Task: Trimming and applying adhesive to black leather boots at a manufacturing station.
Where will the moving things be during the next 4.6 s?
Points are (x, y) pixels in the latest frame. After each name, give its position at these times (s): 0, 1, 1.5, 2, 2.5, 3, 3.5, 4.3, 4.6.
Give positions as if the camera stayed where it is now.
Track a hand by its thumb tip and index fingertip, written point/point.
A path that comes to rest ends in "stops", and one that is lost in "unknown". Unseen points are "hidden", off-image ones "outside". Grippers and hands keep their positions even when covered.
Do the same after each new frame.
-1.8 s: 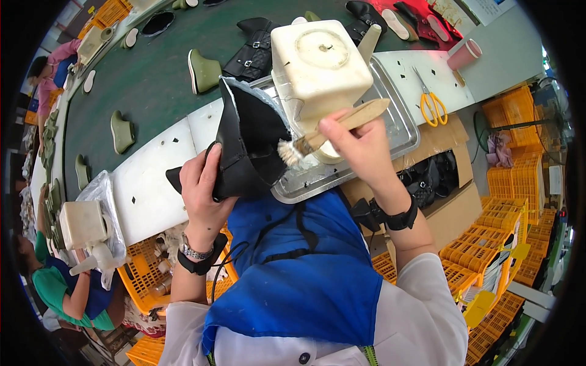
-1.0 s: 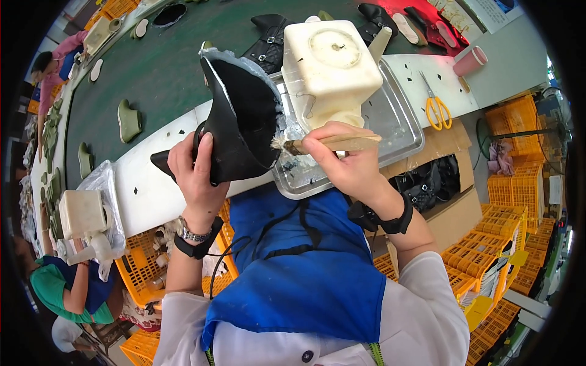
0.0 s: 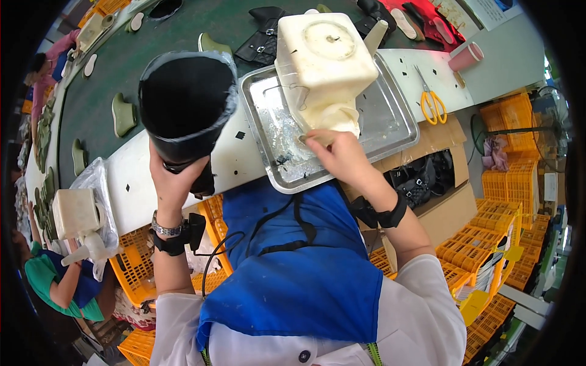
black leather boot upper: (188, 114) (247, 178) (275, 188) (272, 190) (272, 189) (232, 120) (218, 115) (176, 56) (192, 54)
wooden glue brush: (319, 139) (377, 127) (315, 124) (328, 125) (335, 128) (389, 85) (303, 146) (387, 118) (380, 129)
left hand: (204, 159)/(169, 123) (204, 205)/(236, 164) (228, 206)/(271, 189) (227, 211)/(268, 188) (226, 212)/(266, 181) (220, 187)/(180, 116) (198, 138)/(175, 134) (182, 77)/(156, 47) (195, 76)/(175, 53)
right hand: (311, 145)/(310, 139) (371, 125)/(370, 127) (303, 131)/(296, 124) (313, 134)/(307, 125) (326, 137)/(322, 131) (398, 74)/(381, 77) (303, 138)/(292, 142) (378, 119)/(375, 112) (374, 131)/(371, 128)

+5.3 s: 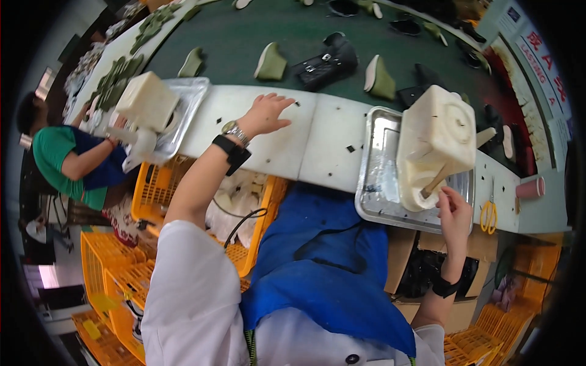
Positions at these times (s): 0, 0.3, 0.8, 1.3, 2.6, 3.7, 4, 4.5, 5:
left hand: (287, 123)/(293, 101) (287, 138)/(294, 119) (300, 236)/(312, 228) (298, 220)/(305, 210) (247, 264)/(252, 255) (297, 295)/(296, 285) (310, 275)/(309, 268) (287, 274)/(285, 269) (378, 279)/(397, 268)
right hand: (440, 195)/(439, 192) (427, 219)/(426, 230) (379, 285)/(379, 288) (350, 328)/(351, 333) (375, 236)/(378, 238) (418, 292)/(420, 291) (407, 305)/(406, 302) (425, 280)/(424, 279) (434, 277)/(433, 283)

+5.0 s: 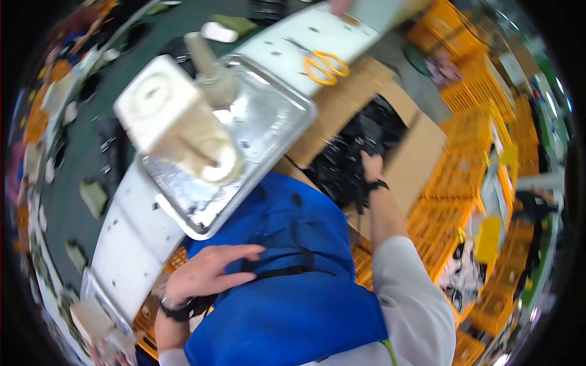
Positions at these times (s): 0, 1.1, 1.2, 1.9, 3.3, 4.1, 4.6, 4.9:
wooden glue brush: (199, 153) (199, 153) (199, 153) (199, 153) (199, 153) (200, 148) (225, 142) (230, 129)
black leather boot upper: (368, 135) (300, 161) (285, 160) (245, 223) (144, 268) (141, 256) (143, 249) (146, 246)
left hand: (253, 279)/(260, 249) (314, 208)/(243, 123) (292, 207)/(230, 130) (242, 242)/(209, 236) (147, 271)/(151, 237) (157, 279)/(148, 238) (154, 276)/(159, 235) (157, 275)/(165, 230)
right hand: (361, 153)/(369, 155) (278, 231)/(286, 205) (278, 236)/(282, 207) (334, 176)/(297, 174) (189, 278)/(192, 256) (208, 149)/(210, 134) (224, 140)/(232, 136) (231, 124)/(236, 122)

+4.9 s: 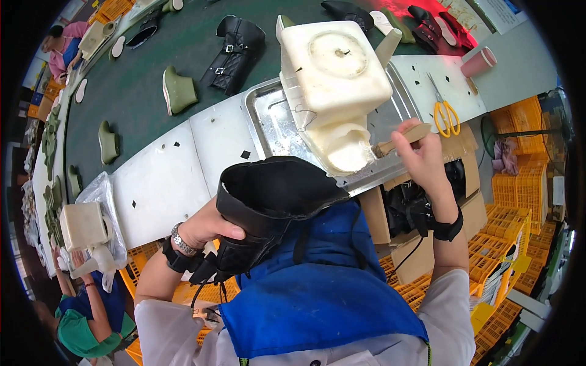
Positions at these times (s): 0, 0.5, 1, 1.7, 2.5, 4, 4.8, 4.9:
wooden glue brush: (399, 140) (366, 155) (380, 163) (383, 148) (374, 131) (319, 151) (313, 162) (318, 151)
black leather boot upper: (270, 209) (294, 211) (278, 206) (267, 206) (269, 187) (220, 154) stops
left hand: (243, 238)/(260, 189) (265, 240)/(284, 187) (247, 240)/(265, 182) (237, 252)/(235, 178) (258, 237)/(221, 168) (226, 184)/(195, 162) (217, 183)/(201, 176) (220, 186)/(201, 179)
right hand: (394, 134)/(395, 133) (348, 163)/(348, 151) (359, 166)/(360, 158) (367, 153)/(364, 149) (368, 118)/(359, 123) (306, 152)/(305, 150) (301, 160)/(298, 160) (307, 149)/(305, 149)

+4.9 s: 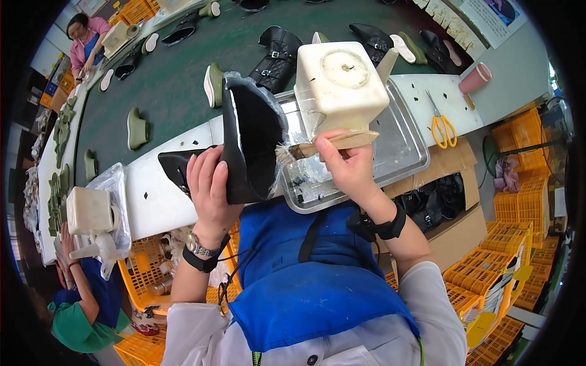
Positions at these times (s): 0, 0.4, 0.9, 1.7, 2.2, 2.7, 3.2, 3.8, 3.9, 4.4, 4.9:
wooden glue brush: (327, 145) (325, 140) (308, 169) (372, 147) (358, 132) (347, 155) (346, 153) (404, 136) (389, 146) (361, 145) (367, 136)
black leather boot upper: (242, 144) (243, 144) (238, 145) (252, 182) (293, 202) (293, 207) (289, 208) (166, 90) (164, 73) (196, 86) (205, 89)
left hand: (238, 174)/(225, 159) (235, 174)/(224, 157) (227, 167)/(231, 147) (219, 203)/(250, 166) (251, 215)/(288, 197) (252, 219)/(289, 199) (250, 223)/(287, 196) (168, 111)/(154, 77) (169, 93)/(145, 66) (202, 107)/(191, 78) (321, 291)/(364, 250)
right hand: (318, 143)/(315, 144) (315, 136)/(315, 135) (296, 169)/(293, 170) (366, 150)/(369, 149) (347, 141)/(335, 136) (330, 165)/(327, 157) (331, 161)/(329, 158) (396, 135)/(389, 135) (382, 148)/(378, 146) (353, 157)/(360, 160) (412, 167)/(407, 159)

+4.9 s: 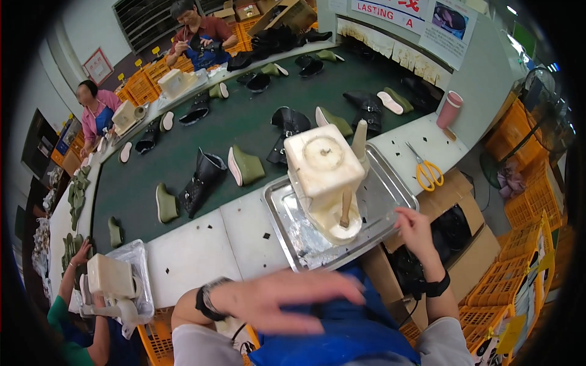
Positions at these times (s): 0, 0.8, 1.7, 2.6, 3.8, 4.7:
black leather boot upper: hidden (409, 260) (440, 271) (353, 265) (315, 296) (315, 302)
yellow-handled scissors: (425, 169) (425, 169) (425, 169) (425, 169) (414, 280) (394, 296)
left hand: (315, 329)/(347, 296) outside (359, 305)/(375, 290) (339, 283)/(337, 267) (313, 277)/(325, 318) (309, 283)/(328, 324)
right hand: (401, 219)/(396, 213) (408, 261)/(415, 259) (438, 292)/(444, 289) (416, 230)/(412, 230) (402, 295)/(395, 265) (388, 310)/(375, 289)

